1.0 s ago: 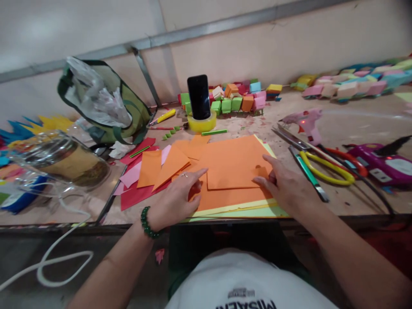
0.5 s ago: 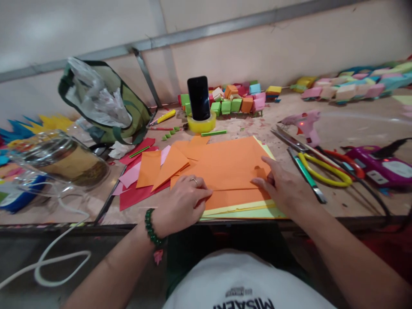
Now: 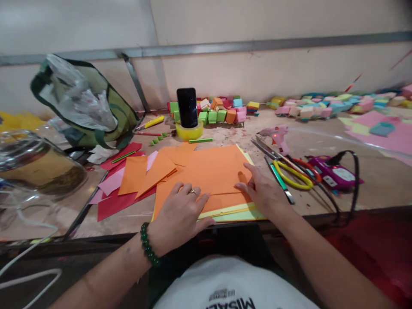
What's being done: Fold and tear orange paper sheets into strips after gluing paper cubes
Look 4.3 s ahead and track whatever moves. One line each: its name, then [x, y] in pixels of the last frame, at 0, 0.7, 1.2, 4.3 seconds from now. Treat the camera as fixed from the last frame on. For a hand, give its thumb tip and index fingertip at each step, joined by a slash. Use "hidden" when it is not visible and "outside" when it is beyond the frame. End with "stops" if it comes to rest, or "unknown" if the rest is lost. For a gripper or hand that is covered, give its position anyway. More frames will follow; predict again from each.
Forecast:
green utility knife: [279, 179] [279, 179] [279, 179] [301, 190]
left hand: [215, 219]/[209, 197] [228, 230]/[215, 197] [219, 229]/[209, 197] unknown
right hand: [237, 182]/[244, 165] [229, 197]/[224, 200] [260, 194]/[247, 197] [320, 209]/[313, 206]

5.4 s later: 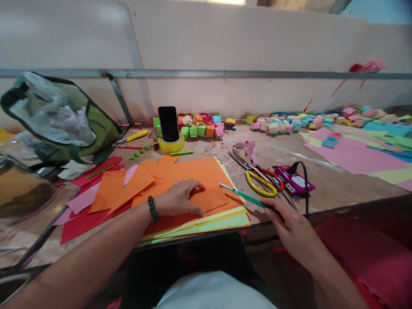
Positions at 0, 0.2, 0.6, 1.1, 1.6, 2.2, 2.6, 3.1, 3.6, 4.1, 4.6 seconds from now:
orange paper sheet: [205, 196] [205, 201] [209, 208] [208, 209] [207, 210] [206, 210] [212, 207] [211, 207] hidden hidden hidden
green utility knife: [248, 198] [250, 201] [253, 213] [252, 225] [252, 228] [241, 228] [249, 223] [243, 226] [231, 228] [221, 230] [217, 231]
left hand: [205, 213]/[204, 192] [205, 205]/[202, 199] [208, 201]/[205, 200] [215, 214]/[226, 202] [215, 215]/[225, 204] [215, 215]/[226, 204] [224, 209]/[230, 197] [206, 216]/[218, 203] unknown
right hand: [266, 208]/[259, 203] [271, 213]/[263, 208] [272, 216]/[272, 224] [266, 223]/[272, 237] [264, 224]/[268, 236] [256, 227]/[261, 239] [260, 220]/[268, 234] [255, 224]/[261, 238] [246, 225]/[251, 239] [235, 227]/[244, 242] [232, 229]/[242, 243]

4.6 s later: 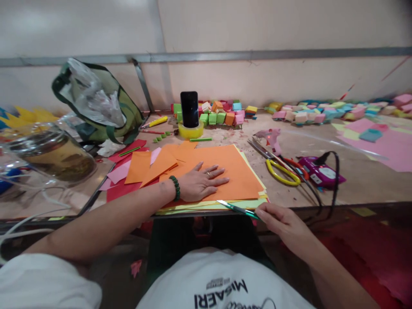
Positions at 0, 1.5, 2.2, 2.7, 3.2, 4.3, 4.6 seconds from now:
orange paper sheet: hidden [222, 177] [218, 169] [157, 161] stops
orange paper sheet: [209, 160] [209, 160] [209, 160] [208, 174] [209, 167] [211, 173] [212, 175]
green utility knife: [238, 209] [273, 173] [276, 176] stops
right hand: [254, 209]/[262, 223] [290, 184]/[282, 177] [242, 192]/[242, 180] [249, 191]/[241, 191] [242, 179]/[235, 181] [231, 177]/[230, 173] [247, 189]/[232, 186]

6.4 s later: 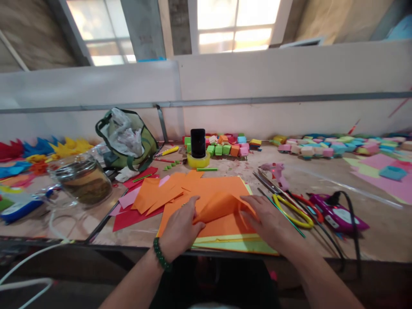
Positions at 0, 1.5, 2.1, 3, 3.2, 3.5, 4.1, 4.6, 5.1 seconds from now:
orange paper sheet: [219, 206] [221, 214] [220, 219] [223, 227] [225, 224] [226, 214] [222, 215] stops
left hand: [201, 222]/[199, 198] [196, 215]/[193, 224] [210, 225]/[200, 212] [209, 235]/[205, 210] [207, 225]/[194, 195] [206, 211]/[198, 199] [204, 206]/[202, 210] [201, 205]/[199, 210] [202, 209]/[198, 213]
right hand: [245, 211]/[239, 201] [236, 211]/[241, 201] [234, 217]/[238, 208] [241, 230]/[239, 214] [239, 225]/[243, 218] [240, 222]/[242, 215] [239, 208]/[237, 209] [242, 208]/[240, 212] [248, 207]/[243, 209]

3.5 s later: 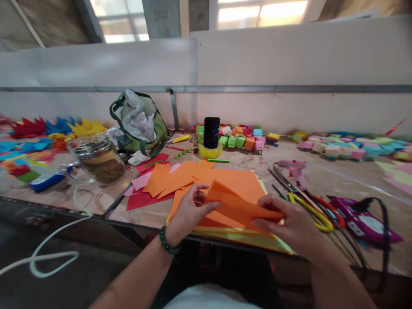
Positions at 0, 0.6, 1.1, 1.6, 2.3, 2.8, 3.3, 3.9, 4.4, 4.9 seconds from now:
orange paper sheet: [239, 207] [236, 208] [234, 209] [236, 210] [238, 211] [237, 211] [235, 195] [229, 191] [227, 191] [225, 192]
left hand: [219, 202]/[210, 189] [218, 197]/[215, 200] [216, 196]/[212, 200] [217, 200]/[211, 203] [214, 197]/[211, 205] [212, 200]/[209, 204] [214, 183]/[210, 189] [214, 187]/[221, 179] [205, 197]/[227, 206] [204, 198]/[225, 208]
right hand: [255, 217]/[257, 210] [255, 202]/[251, 203] [259, 203]/[255, 206] [266, 203]/[259, 204] [264, 202]/[260, 200] [266, 203]/[259, 204] [254, 187]/[257, 183] [243, 193]/[246, 179] [248, 199]/[231, 201] [236, 211]/[228, 217]

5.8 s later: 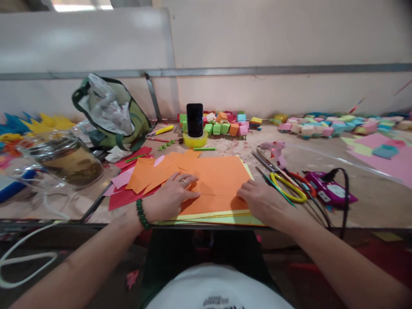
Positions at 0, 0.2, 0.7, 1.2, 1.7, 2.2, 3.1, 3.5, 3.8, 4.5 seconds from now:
orange paper sheet: [214, 180] [212, 180] [212, 181] [211, 180] [215, 180] [214, 190] [237, 226] [239, 230] [236, 225] [234, 217]
left hand: [186, 198]/[201, 197] [191, 199]/[200, 200] [199, 199]/[205, 198] [187, 196]/[193, 198] [200, 189]/[192, 179] [200, 194]/[196, 176] [223, 197]/[215, 206] [225, 199]/[217, 210] [227, 199]/[225, 198] [224, 190]/[226, 195]
right hand: [244, 197]/[238, 201] [234, 201]/[227, 204] [228, 201]/[219, 200] [246, 200]/[234, 202] [239, 190]/[231, 189] [229, 194]/[239, 189] [231, 204]/[244, 217] [231, 202]/[236, 209] [232, 187]/[235, 194] [240, 185]/[241, 190]

